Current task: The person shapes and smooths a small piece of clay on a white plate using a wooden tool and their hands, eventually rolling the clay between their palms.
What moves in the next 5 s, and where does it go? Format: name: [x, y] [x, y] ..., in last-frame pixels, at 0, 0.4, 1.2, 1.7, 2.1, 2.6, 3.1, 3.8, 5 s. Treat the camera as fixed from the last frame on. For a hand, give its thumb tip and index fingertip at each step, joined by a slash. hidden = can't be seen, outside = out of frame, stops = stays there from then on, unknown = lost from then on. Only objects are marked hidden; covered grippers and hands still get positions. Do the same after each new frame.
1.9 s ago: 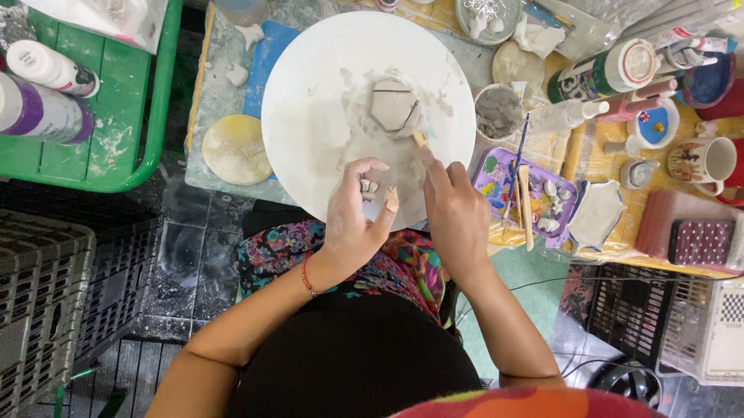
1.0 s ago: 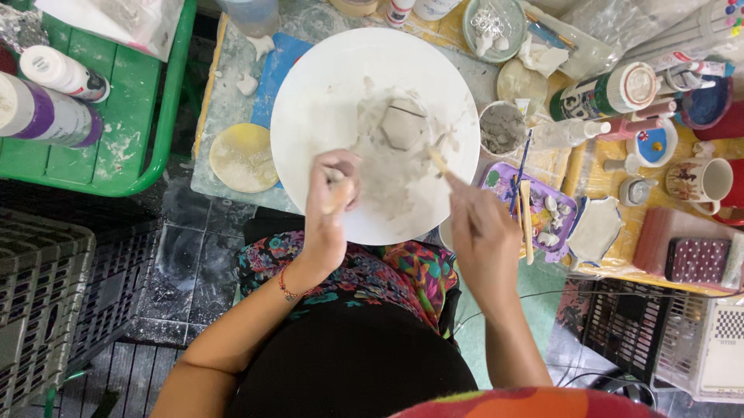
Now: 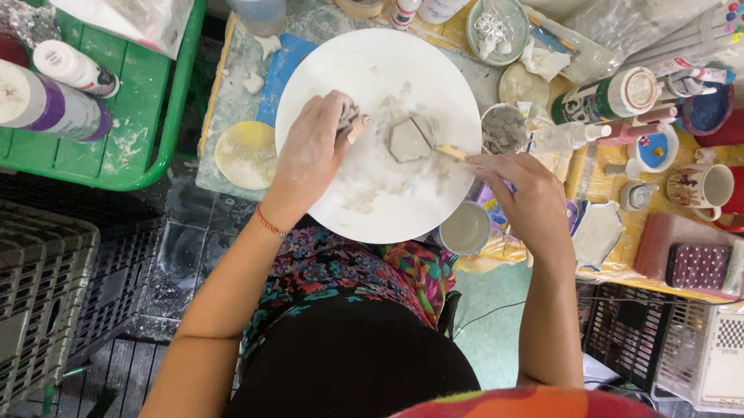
wooden modeling tool: [459, 156] [449, 165] [446, 115] [430, 156] [394, 182] [398, 193] [376, 198] [461, 137] hidden
flat hexagonal clay slab: [408, 140] [404, 146] [405, 141] [405, 141] [405, 141] [405, 141] [405, 141] [407, 149] [393, 156]
lump of clay scraps: [346, 117] [348, 88] [353, 90] [344, 123] [361, 146] [360, 161] [329, 150] [347, 165] hidden
left hand: [362, 127]/[345, 113] [365, 98]/[352, 88] [364, 99]/[356, 84] [338, 95]/[342, 102] [352, 126]/[366, 122] [359, 137]/[356, 132] [299, 117]/[333, 167] [345, 119]/[346, 166] [326, 130]/[319, 187]
right hand: [481, 174]/[476, 161] [470, 182]/[463, 167] [461, 136]/[457, 124] [442, 178]/[443, 168] [399, 195]/[408, 183] [403, 212]/[412, 198] [391, 223]/[386, 203] [476, 162]/[476, 140] [373, 226]/[370, 208]

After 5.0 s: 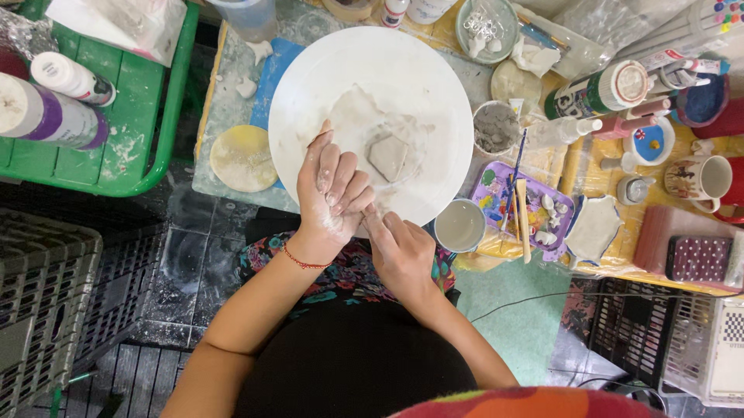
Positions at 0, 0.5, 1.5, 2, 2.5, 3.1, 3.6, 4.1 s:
wooden modeling tool: hidden [370, 220] [412, 216] [371, 181] [394, 173] [409, 176] [380, 152] [449, 152]
flat hexagonal clay slab: [387, 156] [387, 156] [370, 159] [364, 162] [364, 162] [352, 137] [353, 134] [386, 158]
left hand: [322, 132]/[316, 187] [331, 140]/[321, 193] [324, 119]/[324, 160] [330, 130]/[319, 167] [337, 135]/[316, 166] [280, 112]/[309, 142] [316, 116]/[319, 150] [330, 170]/[327, 210]
right hand: [371, 225]/[367, 207] [386, 248]/[375, 218] [425, 225]/[426, 215] [399, 189]/[391, 184] [410, 178]/[418, 176] [425, 184]/[431, 176] [396, 156]/[403, 150] [465, 163]/[472, 157]

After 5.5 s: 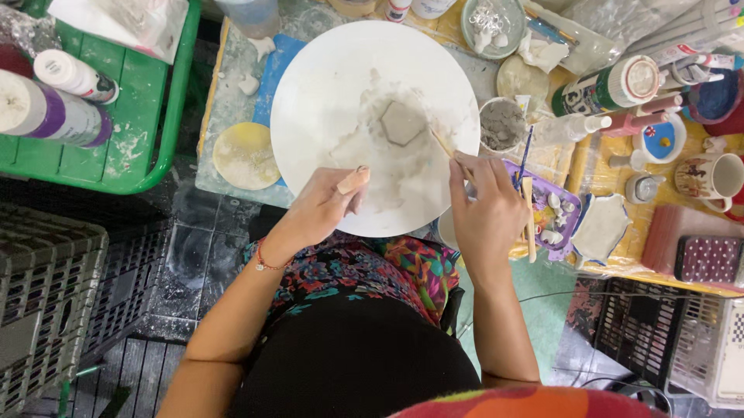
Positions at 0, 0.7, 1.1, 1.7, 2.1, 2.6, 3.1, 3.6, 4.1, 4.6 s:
wooden modeling tool: [450, 152] [441, 144] [438, 148] [417, 168] [409, 191] [374, 215] [380, 224] [408, 221] [398, 178] [393, 153]
lump of clay scraps: hidden hidden hidden hidden [332, 190] [325, 184] [319, 179] [314, 175] hidden hidden
left hand: [364, 172]/[350, 209] [370, 175]/[351, 209] [369, 175]/[350, 209] [368, 179]/[352, 213] [305, 145]/[326, 186] [326, 142]/[322, 196] [329, 153]/[328, 201] [273, 137]/[305, 136] [294, 126]/[304, 181] [309, 133]/[315, 185]
right hand: [454, 167]/[458, 165] [446, 156]/[452, 152] [446, 163]/[451, 159] [427, 182]/[431, 175] [425, 205]/[427, 195] [385, 234]/[381, 220] [386, 239]/[385, 230] [413, 237]/[420, 230] [410, 203]/[411, 190] [408, 175]/[408, 167]

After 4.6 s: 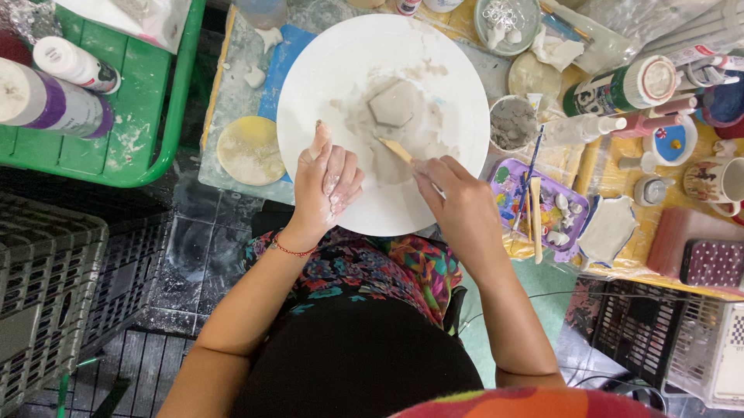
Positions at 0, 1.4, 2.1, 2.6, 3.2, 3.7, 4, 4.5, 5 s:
wooden modeling tool: [403, 154] [399, 225] [377, 235] [444, 132] [401, 135] [392, 114] [391, 108] [394, 107] [408, 124]
round white turntable plate: [382, 124] [382, 124] [382, 124] [382, 124] [387, 116] [384, 117] [385, 114] stops
flat hexagonal clay slab: [394, 103] [394, 103] [394, 103] [394, 103] [394, 103] [394, 103] [394, 103] [394, 103] [381, 73]
lump of clay scraps: hidden hidden hidden hidden [312, 124] [308, 123] [309, 120] [308, 118] [314, 90]
left hand: [319, 132]/[323, 185] [349, 206]/[364, 247] [298, 154]/[306, 206] [273, 150]/[297, 188] [304, 99]/[327, 102] [293, 97]/[327, 104] [290, 94]/[328, 103] [293, 90]/[326, 97] [306, 55]/[324, 96]
right hand: [418, 177]/[418, 168] [414, 247]/[421, 241] [399, 253]/[402, 253] [452, 164]/[457, 138] [420, 155]/[417, 140] [413, 136]/[410, 122] [411, 127]/[411, 112] [414, 116]/[405, 107] [438, 138]/[427, 123]

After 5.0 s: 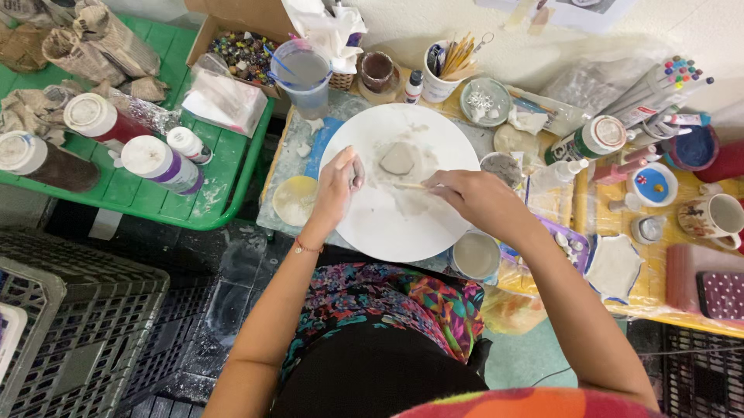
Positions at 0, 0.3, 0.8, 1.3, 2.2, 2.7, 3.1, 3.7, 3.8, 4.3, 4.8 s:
wooden modeling tool: [416, 187] [437, 177] [445, 156] [424, 171] [402, 191] [398, 193] [409, 211] [365, 252] [366, 255] [378, 254] [415, 227]
flat hexagonal clay slab: [396, 159] [410, 161] [402, 160] [387, 170] [385, 175] [385, 175] [386, 178] [387, 184] [387, 184] [387, 184] [399, 196]
lump of clay scraps: [353, 173] [356, 182] [361, 196] [367, 212] [354, 203] [355, 204] [346, 211] hidden hidden hidden hidden
left hand: [349, 152]/[360, 177] [356, 140]/[360, 159] [375, 199]/[376, 224] [343, 179]/[371, 214] [329, 178]/[359, 206] [331, 180]/[361, 208] [321, 188]/[347, 213] [326, 196]/[330, 234] [325, 197]/[329, 237] [235, 184]/[261, 227] [364, 198]/[359, 231]
right hand: [437, 193]/[430, 186] [453, 181]/[449, 173] [459, 164]/[454, 152] [439, 177]/[435, 166] [420, 197]/[412, 192] [423, 205]/[408, 197] [432, 222]/[422, 211] [384, 277]/[367, 252] [385, 279]/[366, 256] [403, 278]/[386, 258] [433, 250]/[428, 233]

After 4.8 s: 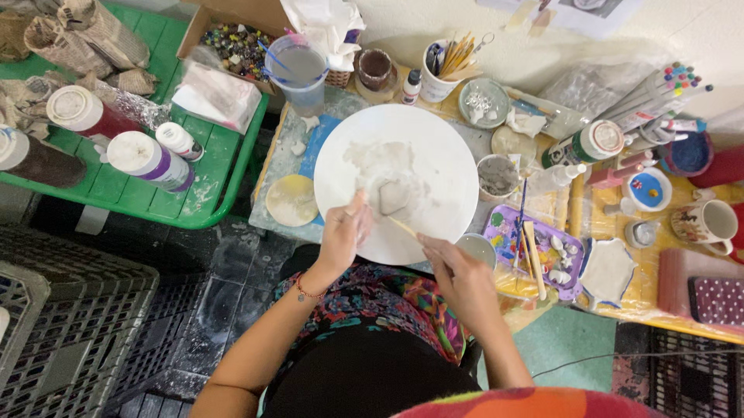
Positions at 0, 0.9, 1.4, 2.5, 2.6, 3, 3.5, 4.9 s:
wooden modeling tool: [408, 230] [406, 215] [406, 213] [415, 213] [415, 206] [414, 230] [425, 205] [418, 205]
flat hexagonal clay slab: [393, 196] [401, 193] [401, 193] [401, 193] [401, 193] [407, 193] [414, 188] [401, 190]
left hand: [356, 197]/[351, 231] [370, 197]/[362, 230] [374, 199]/[366, 229] [376, 199]/[364, 228] [376, 199]/[365, 227] [384, 209]/[374, 242] [400, 209]/[382, 241] [356, 160]/[353, 196]
right hand: [427, 253]/[422, 236] [428, 226]/[421, 219] [434, 225]/[423, 214] [442, 222]/[428, 213] [437, 214]/[430, 205] [452, 240]/[429, 227] [454, 222]/[443, 209] [446, 211]/[436, 203]

